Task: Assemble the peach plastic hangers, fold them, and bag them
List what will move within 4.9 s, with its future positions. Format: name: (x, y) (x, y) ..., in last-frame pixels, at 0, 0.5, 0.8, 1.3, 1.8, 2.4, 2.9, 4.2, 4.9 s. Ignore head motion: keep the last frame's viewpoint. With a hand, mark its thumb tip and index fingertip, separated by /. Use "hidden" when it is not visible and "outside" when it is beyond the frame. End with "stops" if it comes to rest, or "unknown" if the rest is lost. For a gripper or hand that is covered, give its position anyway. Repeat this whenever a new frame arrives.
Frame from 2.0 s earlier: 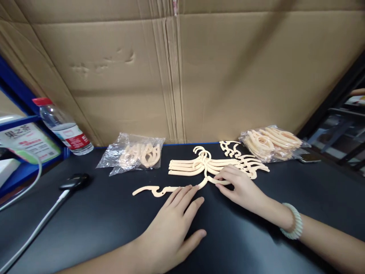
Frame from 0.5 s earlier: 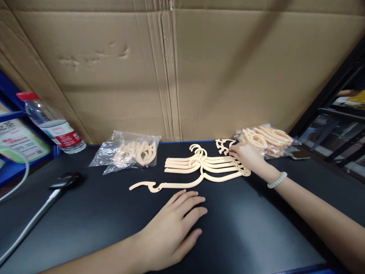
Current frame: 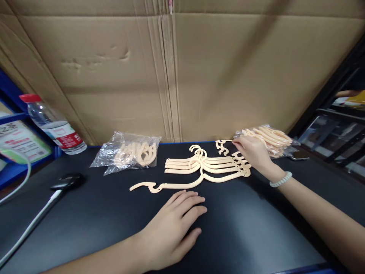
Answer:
peach plastic hanger: (201, 165) (201, 165) (201, 165) (202, 160) (221, 139) (221, 151) (218, 155) (221, 163) (219, 169)
small curved peach hanger end piece: (227, 148) (182, 191) (179, 190) (187, 196) (186, 195) (152, 171) (152, 167) (155, 163) (157, 169)
left hand: (196, 229)/(211, 214) (199, 199)/(197, 199) (194, 197)/(192, 206) (192, 209)/(194, 214) (191, 204)/(191, 210) (171, 177)/(164, 183) (154, 187)/(155, 179) (166, 169)/(165, 172) (170, 181)/(162, 179)
right hand: (236, 142)/(232, 144) (203, 193)/(207, 191) (215, 170)/(215, 172) (215, 166)/(217, 168) (232, 146)/(230, 142) (228, 163)/(223, 163) (224, 169)/(219, 164) (230, 171)/(226, 168) (230, 176)/(222, 173)

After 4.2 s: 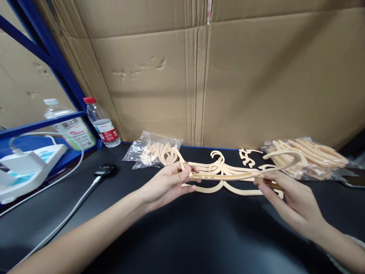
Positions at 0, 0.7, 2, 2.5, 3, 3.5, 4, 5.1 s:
peach plastic hanger: (255, 174) (251, 181) (224, 182) (226, 186) (230, 186) (231, 186) (233, 186) (232, 192)
small curved peach hanger end piece: (182, 164) (181, 170) (170, 197) (179, 184) (183, 184) (185, 178) (185, 182) (178, 189)
left hand: (194, 172)/(191, 174) (194, 184)/(186, 181) (218, 243)/(226, 228) (215, 238)/(223, 217) (215, 236)/(220, 203) (214, 230)/(219, 200) (211, 228)/(222, 206) (213, 231)/(227, 219)
right hand: (261, 185)/(257, 181) (261, 191)/(252, 186) (240, 197)/(228, 187) (244, 200)/(234, 195) (247, 197)/(240, 192) (247, 197)/(242, 192) (249, 183)/(245, 179) (244, 154)/(240, 158)

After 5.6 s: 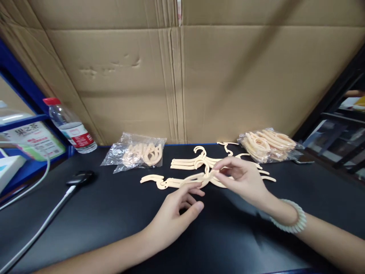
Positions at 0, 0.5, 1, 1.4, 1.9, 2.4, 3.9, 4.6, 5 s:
peach plastic hanger: (205, 161) (205, 161) (204, 161) (203, 160) (215, 141) (224, 164) (225, 179) (225, 176) (226, 176)
small curved peach hanger end piece: (201, 178) (186, 189) (187, 192) (186, 192) (177, 183) (161, 169) (166, 179) stops
left hand: (202, 203)/(204, 192) (197, 193)/(194, 203) (200, 201)/(195, 207) (202, 201)/(195, 206) (196, 188)/(192, 191) (175, 175)/(170, 178) (179, 188)/(173, 189) (178, 190)/(175, 188) (176, 187)/(174, 188)
right hand: (216, 173)/(215, 171) (218, 168)/(215, 169) (218, 166)/(219, 167) (215, 164)/(217, 166) (225, 149)/(225, 150) (232, 169)/(226, 168) (235, 180)/(223, 176) (234, 179)/(228, 180) (233, 178)/(227, 180)

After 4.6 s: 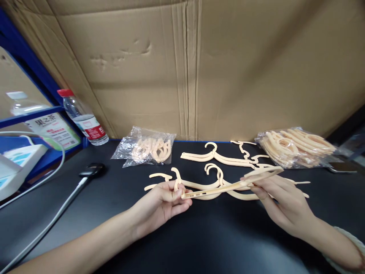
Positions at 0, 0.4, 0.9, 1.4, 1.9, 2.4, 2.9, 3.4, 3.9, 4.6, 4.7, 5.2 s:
peach plastic hanger: (221, 181) (221, 181) (221, 181) (221, 181) (221, 181) (221, 181) (221, 181) (221, 181) (221, 181) (221, 181) (221, 181) (223, 169)
peach plastic hanger: (223, 188) (223, 188) (223, 188) (223, 188) (223, 188) (223, 188) (223, 188) (223, 188) (223, 188) (223, 188) (223, 188) (224, 175)
peach plastic hanger: (246, 183) (246, 183) (246, 185) (246, 185) (244, 185) (244, 186) (242, 184) (246, 162) (223, 187) (222, 189) (223, 188) (223, 181)
small curved peach hanger end piece: (157, 186) (157, 186) (157, 186) (157, 186) (157, 186) (157, 186) (157, 186) (157, 186) (157, 186) (157, 186) (157, 186) (172, 179)
small curved peach hanger end piece: (178, 181) (179, 181) (180, 182) (179, 181) (174, 181) (172, 181) (168, 180) (168, 180) (160, 208) (163, 193) (163, 193) (168, 186)
left hand: (189, 195)/(185, 192) (186, 190)/(184, 191) (187, 192)/(184, 194) (191, 190)/(187, 197) (190, 193)/(184, 198) (190, 193)/(181, 197) (189, 192)/(176, 193) (191, 190)/(186, 193) (207, 244)/(216, 231) (201, 243)/(213, 225) (200, 243)/(212, 225) (200, 233)/(213, 220)
right hand: (256, 187)/(249, 188) (255, 186)/(248, 187) (256, 188)/(248, 189) (257, 187)/(249, 189) (259, 191)/(247, 189) (259, 191)/(248, 190) (258, 195)/(247, 188) (256, 181)/(250, 172) (239, 196)/(231, 197) (243, 197)/(236, 189) (243, 196)/(236, 188) (243, 187)/(235, 181)

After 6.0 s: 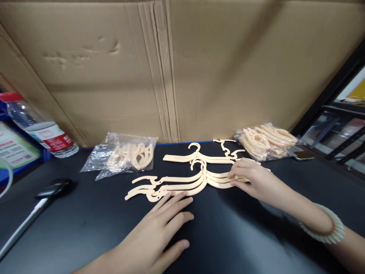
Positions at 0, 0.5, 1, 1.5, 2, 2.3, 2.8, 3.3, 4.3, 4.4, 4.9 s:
peach plastic hanger: (197, 157) (197, 157) (197, 157) (197, 157) (197, 157) (197, 157) (198, 158) (199, 146) (226, 156) (227, 168) (230, 184)
small curved peach hanger end piece: (226, 150) (226, 150) (226, 150) (226, 147) (228, 143) (192, 168) (150, 184) (144, 191) (135, 189) (138, 191) (145, 199)
left hand: (181, 238)/(195, 219) (181, 238)/(195, 219) (182, 237)/(195, 226) (182, 237)/(195, 228) (186, 227)/(195, 217) (203, 202)/(199, 187) (171, 196)/(165, 191) (168, 196)/(165, 189) (160, 192)/(156, 195) (160, 193)/(156, 198) (163, 205)/(159, 210)
right hand: (232, 178)/(230, 181) (238, 180)/(237, 185) (229, 149)/(231, 151) (219, 144)/(222, 142) (218, 139)/(221, 140) (194, 163)/(196, 169) (215, 160)/(213, 161) (214, 158)/(216, 158) (229, 176)/(235, 181) (230, 182)/(238, 189) (234, 190)/(235, 198)

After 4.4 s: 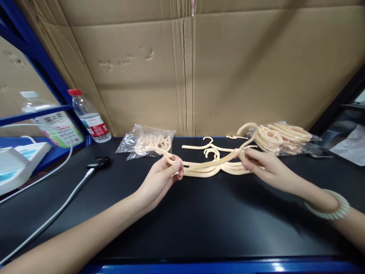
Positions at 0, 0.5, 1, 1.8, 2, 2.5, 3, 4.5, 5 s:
peach plastic hanger: (240, 151) (243, 161) (244, 164) (244, 174) (243, 175) (239, 166) (241, 149) (223, 168) (225, 168)
small curved peach hanger end piece: (168, 157) (175, 161) (174, 162) (173, 164) (171, 165) (166, 166) (169, 168) (174, 173) (174, 175)
left hand: (185, 160)/(180, 166) (188, 167)/(185, 172) (186, 168)/(184, 172) (188, 178)/(180, 179) (188, 177)/(178, 177) (188, 171)/(176, 174) (189, 169)/(182, 171) (203, 214)/(210, 198) (204, 213)/(216, 210)
right hand: (242, 161)/(250, 168) (246, 166)/(247, 173) (248, 167)/(243, 171) (249, 174)/(240, 175) (247, 174)/(238, 175) (245, 173)/(241, 172) (245, 165)/(240, 158) (238, 173)/(236, 172) (252, 147)/(252, 148)

